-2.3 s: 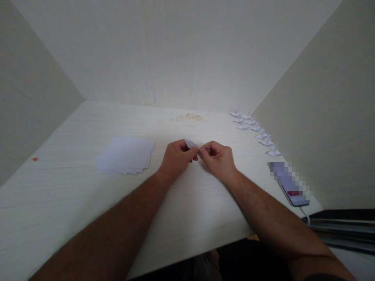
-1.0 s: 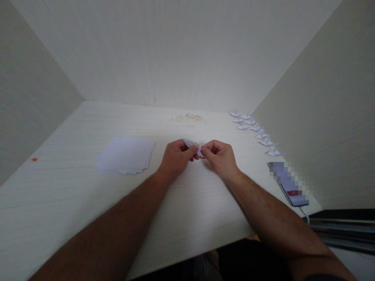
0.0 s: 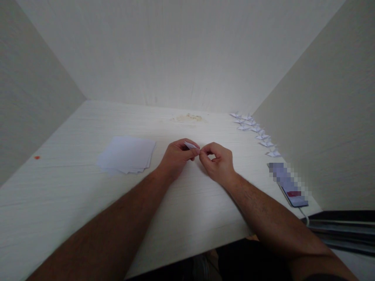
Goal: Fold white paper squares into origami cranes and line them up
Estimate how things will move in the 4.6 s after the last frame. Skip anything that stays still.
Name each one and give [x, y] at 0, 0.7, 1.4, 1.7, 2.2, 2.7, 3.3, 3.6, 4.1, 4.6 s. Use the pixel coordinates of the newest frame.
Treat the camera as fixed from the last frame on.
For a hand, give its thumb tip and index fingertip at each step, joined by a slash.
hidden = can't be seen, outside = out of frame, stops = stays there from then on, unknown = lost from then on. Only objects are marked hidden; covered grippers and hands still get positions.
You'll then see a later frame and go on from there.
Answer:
partly folded white paper crane: [193, 147] [194, 146] [194, 146] [194, 147] [195, 146] [204, 146] stops
left hand: [202, 151]/[198, 150] [203, 150]/[199, 149] [201, 149]/[198, 149] [199, 146]/[195, 147] [198, 144]/[193, 145] [204, 150]/[200, 148] [202, 148]/[199, 147] [204, 148]/[201, 146] [201, 149]/[202, 147] [197, 150]/[199, 147]
right hand: [201, 152]/[201, 157] [203, 152]/[202, 157] [199, 151]/[203, 158] [199, 150]/[202, 157] [197, 153]/[200, 155] [200, 147]/[206, 151] [201, 149]/[204, 149] stops

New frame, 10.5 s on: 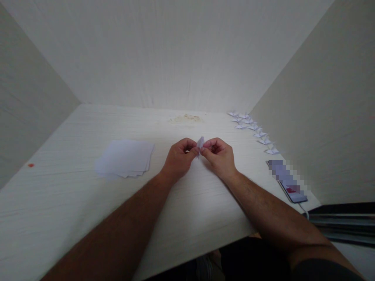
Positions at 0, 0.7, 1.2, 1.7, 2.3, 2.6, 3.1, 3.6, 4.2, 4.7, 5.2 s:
partly folded white paper crane: [200, 145] [200, 146] [200, 146] [200, 145] [200, 144] [200, 146] [202, 144] [200, 146] [197, 145] [196, 145] [193, 142]

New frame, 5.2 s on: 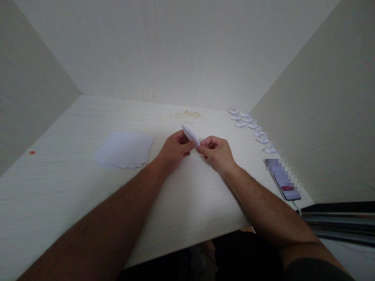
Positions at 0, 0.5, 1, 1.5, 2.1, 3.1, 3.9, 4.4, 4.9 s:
partly folded white paper crane: [192, 137] [190, 136] [192, 137] [190, 136] [188, 136] [195, 136] [201, 144] [197, 139] [197, 141]
right hand: [193, 148]/[200, 147] [194, 147]/[200, 149] [195, 145]/[199, 150] [194, 145]/[198, 150] [194, 145]/[198, 151] [193, 147]/[199, 150] [203, 145]/[208, 151] [201, 141]/[202, 138] [201, 141]/[203, 144]

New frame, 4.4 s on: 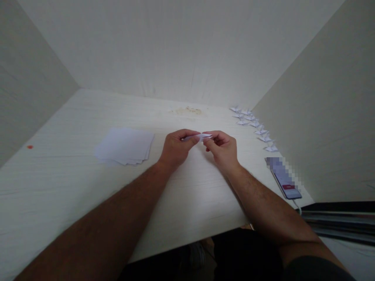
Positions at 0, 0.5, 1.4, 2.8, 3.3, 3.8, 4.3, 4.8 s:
left hand: [201, 137]/[200, 135] [200, 140]/[199, 138] [197, 141]/[196, 143] [202, 141]/[195, 142] [200, 142]/[194, 141] [201, 141]/[198, 144] [200, 141]/[194, 135] [199, 138]/[192, 144]
right hand: [203, 138]/[203, 135] [202, 139]/[205, 141] [202, 141]/[203, 142] [200, 141]/[206, 135] [201, 139]/[205, 133] [202, 139]/[206, 136] [204, 137]/[206, 135] [200, 144]/[199, 144]

